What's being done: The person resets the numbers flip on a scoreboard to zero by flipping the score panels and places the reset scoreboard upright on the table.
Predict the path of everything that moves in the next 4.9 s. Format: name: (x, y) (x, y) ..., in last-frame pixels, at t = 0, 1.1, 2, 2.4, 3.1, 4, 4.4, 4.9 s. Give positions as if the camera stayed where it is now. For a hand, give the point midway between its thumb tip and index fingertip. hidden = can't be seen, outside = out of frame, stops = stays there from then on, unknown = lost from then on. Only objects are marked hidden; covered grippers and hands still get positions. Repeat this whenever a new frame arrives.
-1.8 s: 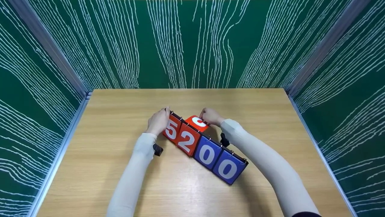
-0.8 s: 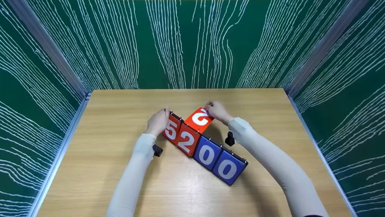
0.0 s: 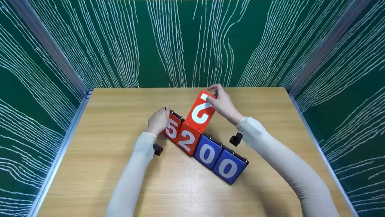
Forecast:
red number card (2/1): (202, 112) (189, 125) (181, 137) (182, 139) (186, 140) stops
right hand: (215, 93) (194, 125) (188, 151) (189, 153) (193, 152) stops

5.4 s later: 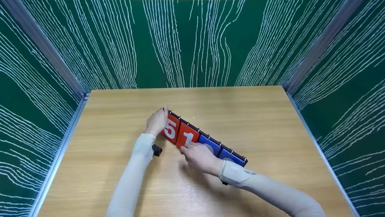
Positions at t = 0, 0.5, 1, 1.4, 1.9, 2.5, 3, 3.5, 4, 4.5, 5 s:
red number card (1/0): hidden hidden hidden hidden hidden hidden hidden hidden (197, 125) (198, 121) (199, 117)
right hand: (192, 152) (188, 150) (190, 128) (192, 108) (195, 106) (200, 126) (201, 129) (202, 129) (205, 120) (209, 112) (213, 104)

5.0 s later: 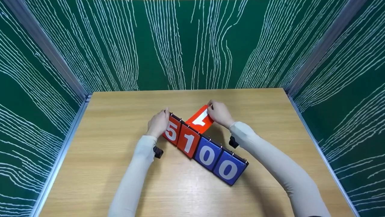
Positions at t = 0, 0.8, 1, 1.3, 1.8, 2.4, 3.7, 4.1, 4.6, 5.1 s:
red number card (1/0): (200, 119) (201, 114) (200, 114) (198, 114) (189, 124) (183, 134) (190, 138) (190, 138) (190, 139) (186, 138)
right hand: (215, 106) (212, 97) (211, 97) (207, 98) (191, 120) (185, 148) (190, 150) stops

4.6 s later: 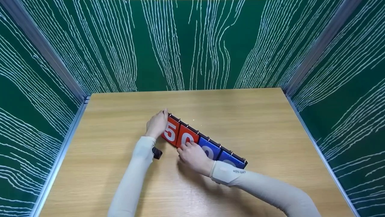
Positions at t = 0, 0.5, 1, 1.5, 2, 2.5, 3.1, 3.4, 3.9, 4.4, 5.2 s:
right hand: (189, 152) (189, 153) (187, 153) (184, 139) (184, 120) (184, 106) (188, 116) (190, 122) (193, 127) (193, 128) (194, 130)

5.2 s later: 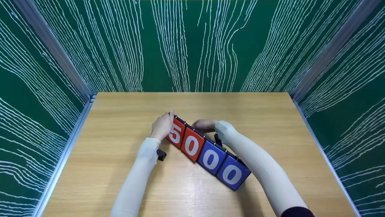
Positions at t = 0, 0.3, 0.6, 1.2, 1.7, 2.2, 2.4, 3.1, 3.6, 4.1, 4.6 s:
red number card (5/3): hidden hidden hidden hidden hidden (188, 122) (187, 118) (189, 108) (187, 104) (184, 104) (180, 107)
right hand: (199, 133) (199, 131) (199, 132) (202, 133) (201, 129) (204, 125) (207, 119) (211, 101) (207, 93) (201, 93) (194, 99)

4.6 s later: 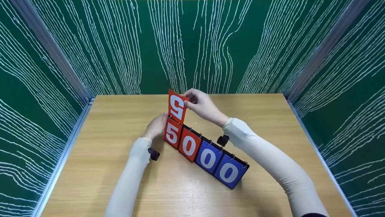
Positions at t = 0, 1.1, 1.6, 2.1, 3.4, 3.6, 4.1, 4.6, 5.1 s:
red number card (5/3): (177, 107) (165, 119) (159, 127) (164, 134) (173, 130) stops
right hand: (190, 99) (175, 120) (169, 137) (167, 148) (179, 145) (179, 145) (178, 144) (176, 148) (179, 119)

